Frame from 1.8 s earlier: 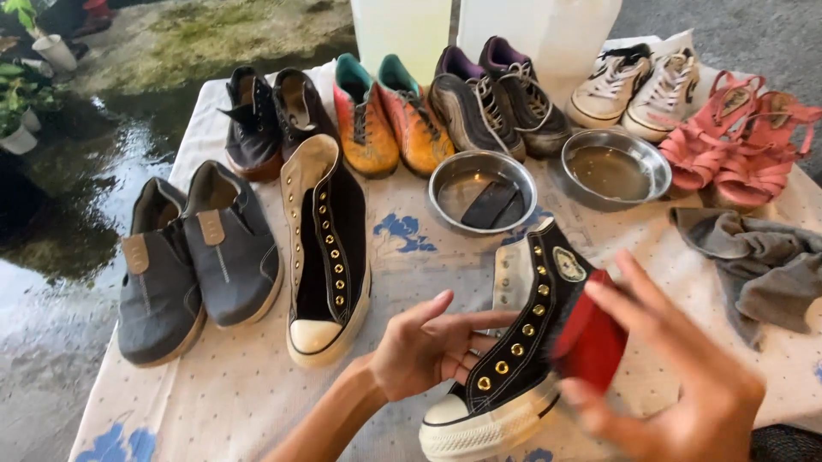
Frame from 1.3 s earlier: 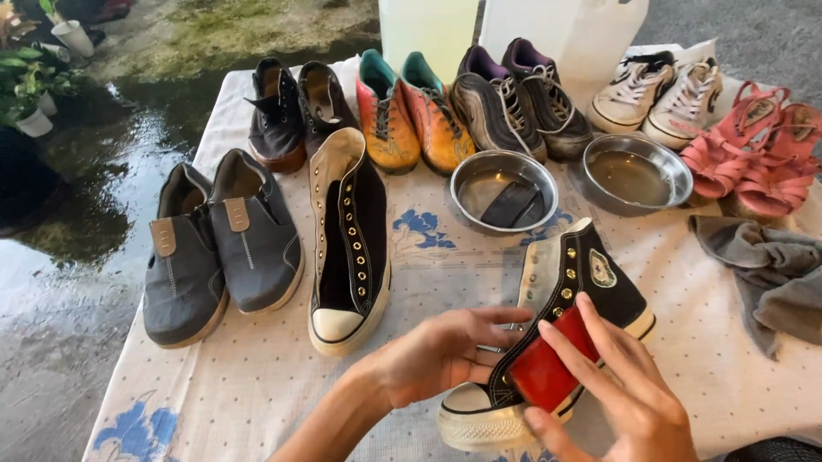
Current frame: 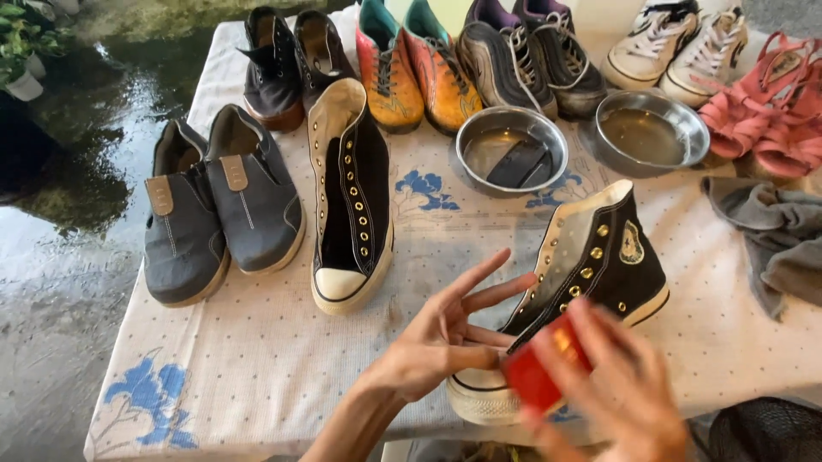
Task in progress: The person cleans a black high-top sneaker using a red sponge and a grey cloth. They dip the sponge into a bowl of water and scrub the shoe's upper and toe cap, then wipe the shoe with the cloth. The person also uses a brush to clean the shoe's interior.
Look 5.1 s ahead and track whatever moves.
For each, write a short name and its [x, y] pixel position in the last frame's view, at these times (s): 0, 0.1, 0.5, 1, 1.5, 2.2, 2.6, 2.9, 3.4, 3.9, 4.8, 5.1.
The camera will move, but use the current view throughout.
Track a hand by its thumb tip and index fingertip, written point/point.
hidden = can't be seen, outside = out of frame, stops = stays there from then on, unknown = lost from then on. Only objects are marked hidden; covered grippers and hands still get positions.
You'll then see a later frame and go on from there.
red brush with black bristles: [547, 364] [547, 358] [557, 340] [562, 337] [565, 347] [563, 357] [570, 364] [565, 371] [565, 360] [575, 348] [589, 329] [574, 302]
left hand: [503, 365]/[512, 253] [504, 368]/[516, 255] [509, 372]/[525, 264] [510, 376]/[527, 266] [512, 370]/[527, 269] [514, 375]/[532, 283] [515, 378]/[531, 281] [515, 373]/[531, 277] [521, 384]/[533, 280] [525, 381]/[533, 280] [542, 264]/[541, 259] [519, 237]/[556, 241]
right hand: [523, 421]/[552, 342] [532, 409]/[549, 338] [536, 379]/[553, 318] [532, 366]/[559, 302] [536, 380]/[569, 313] [539, 384]/[565, 326] [555, 395]/[577, 324] [525, 408]/[548, 340] [549, 396]/[572, 323] [560, 384]/[584, 315] [553, 362]/[611, 312] [532, 343]/[595, 289]

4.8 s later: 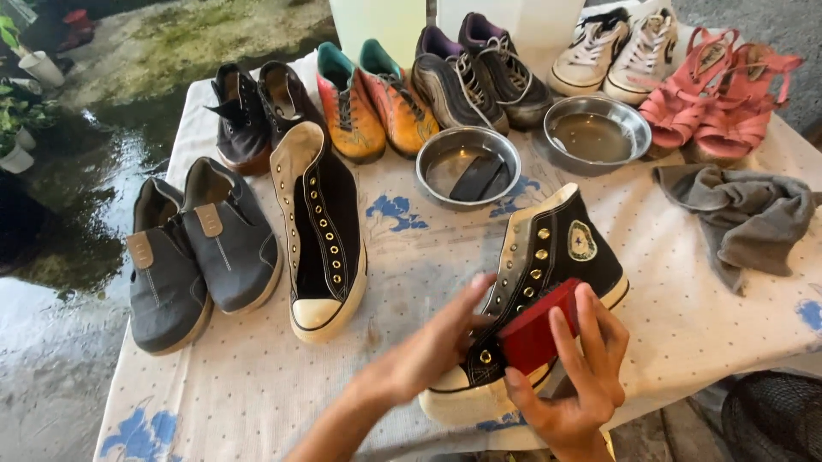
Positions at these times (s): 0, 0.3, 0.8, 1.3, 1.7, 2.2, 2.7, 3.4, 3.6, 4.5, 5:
black high-top sneaker: [529, 298] [520, 302] [516, 301] [522, 302] [510, 321] [504, 326] [500, 329] [525, 307] [525, 307] [528, 305] [520, 305]
red brush with black bristles: [539, 329] [520, 305] [509, 313] [509, 316] [547, 278] [539, 286] [531, 298] [529, 334] [550, 314] [535, 320] [535, 312]
left hand: [481, 274]/[497, 268] [457, 252]/[505, 249] [433, 231]/[521, 276] [442, 229]/[522, 264] [451, 237]/[524, 247] [457, 238]/[527, 242] [447, 235]/[528, 244] [448, 239]/[523, 235] [467, 246]/[515, 232] [498, 232]/[522, 259] [486, 230]/[539, 276]
right hand: [512, 365]/[557, 310] [491, 349]/[533, 290] [488, 369]/[499, 295] [485, 374]/[502, 300] [520, 317]/[547, 257] [515, 331]/[541, 265] [509, 340]/[532, 272] [502, 366]/[534, 304] [525, 345]/[562, 283] [506, 367]/[545, 290] [509, 356]/[539, 279]

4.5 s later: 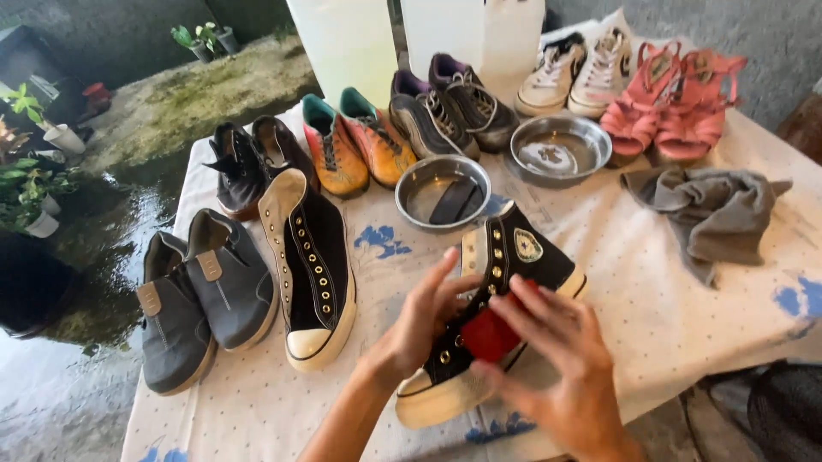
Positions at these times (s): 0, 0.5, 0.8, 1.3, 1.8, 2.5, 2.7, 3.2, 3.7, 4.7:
black high-top sneaker: [491, 316] [484, 316] [483, 315] [486, 316] [484, 318] [479, 336] [485, 332] stops
red brush with black bristles: [496, 329] [494, 321] [502, 318] [515, 312] [496, 329] [494, 277] [504, 251] [511, 246] [515, 258] [500, 239]
left hand: [448, 251]/[488, 273] [442, 250]/[502, 287] [443, 249]/[495, 280] [460, 248]/[501, 269] [463, 246]/[496, 258] [446, 233]/[518, 250] [438, 229]/[498, 237] [436, 236]/[485, 237] [439, 235]/[488, 242] [433, 229]/[482, 226]
right hand: [475, 376]/[501, 300] [476, 365]/[493, 290] [486, 363]/[508, 282] [502, 360]/[505, 279] [484, 378]/[499, 290] [480, 332]/[491, 247] [493, 300]/[495, 231] [510, 297]/[491, 234] [525, 314]/[493, 249] [508, 288]/[477, 226]

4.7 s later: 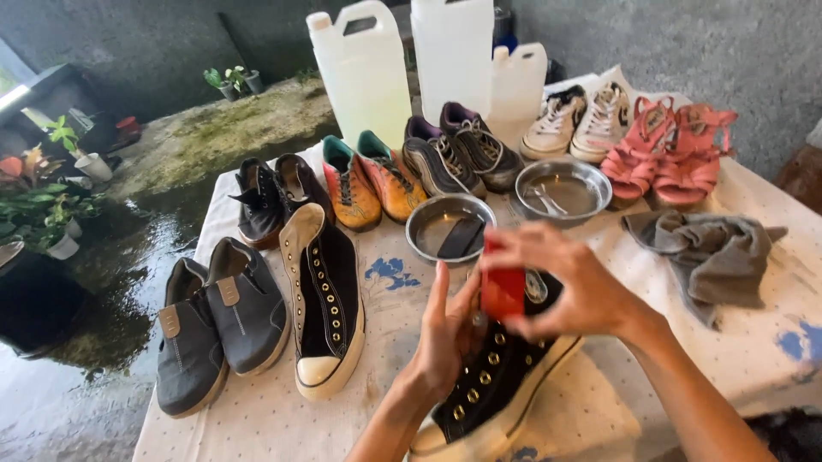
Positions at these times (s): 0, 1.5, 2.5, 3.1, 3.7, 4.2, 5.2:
black high-top sneaker: [495, 366] [501, 369] [508, 365] [515, 367] [511, 375] [505, 368] [515, 381]
red brush with black bristles: [502, 276] [498, 291] [553, 420] [562, 345] [565, 342] [549, 374] [585, 423]
left hand: [440, 264]/[486, 263] [410, 252]/[458, 240] [473, 282]/[464, 245] [485, 309]/[457, 261] [475, 311]/[445, 266] [477, 300]/[451, 260] [485, 294]/[465, 260]
right hand: [510, 322]/[481, 263] [498, 347]/[475, 280] outside/[518, 407] [514, 361]/[554, 316] [524, 364]/[563, 313] [522, 407]/[542, 343] outside/[553, 398]

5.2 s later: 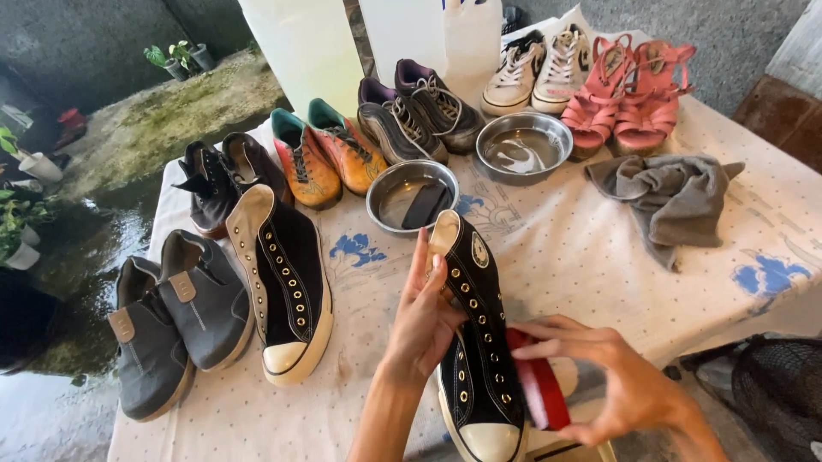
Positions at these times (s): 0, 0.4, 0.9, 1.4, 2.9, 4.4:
red brush with black bristles: [537, 380] [573, 284] [562, 276] stops
grey cloth: [665, 200] [665, 200] [665, 200] [645, 200] [515, 352] [523, 382]
left hand: [442, 261]/[423, 228] [508, 312]/[443, 242] [493, 300]/[456, 242] [487, 308]/[459, 242] [424, 287]/[460, 222] [434, 275]/[462, 220]
right hand: [558, 433]/[514, 357] [580, 306]/[581, 263] [552, 315]/[584, 242] [661, 202]/[669, 175] [491, 324]/[481, 285] [495, 376]/[489, 343]

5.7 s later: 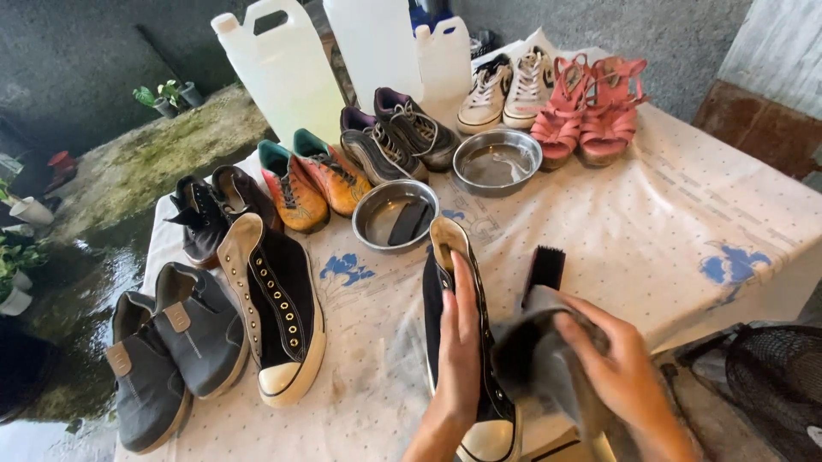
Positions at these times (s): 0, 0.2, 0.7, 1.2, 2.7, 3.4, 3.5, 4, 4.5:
black high-top sneaker: [470, 344] [469, 346] [470, 345] [474, 347] [483, 347] [491, 350] [490, 349] [467, 346] [431, 344]
grey cloth: [546, 359] [516, 358] [514, 396] [546, 443] [523, 321] [573, 396] [581, 405] [595, 398] [496, 332]
left hand: [448, 301]/[462, 254] [453, 310]/[463, 276] [430, 329]/[455, 279] [436, 326]/[438, 273] [462, 322]/[453, 275] [471, 327]/[461, 274] [486, 324]/[461, 270] [468, 329]/[415, 269] [416, 323]/[373, 265]
right hand: [558, 324]/[549, 297] [500, 315]/[502, 274] [495, 380]/[486, 333] [542, 443]/[503, 408] [509, 288]/[505, 271] [523, 429]/[492, 384] [513, 446]/[498, 402] [588, 369]/[570, 337] [501, 325]/[501, 283]

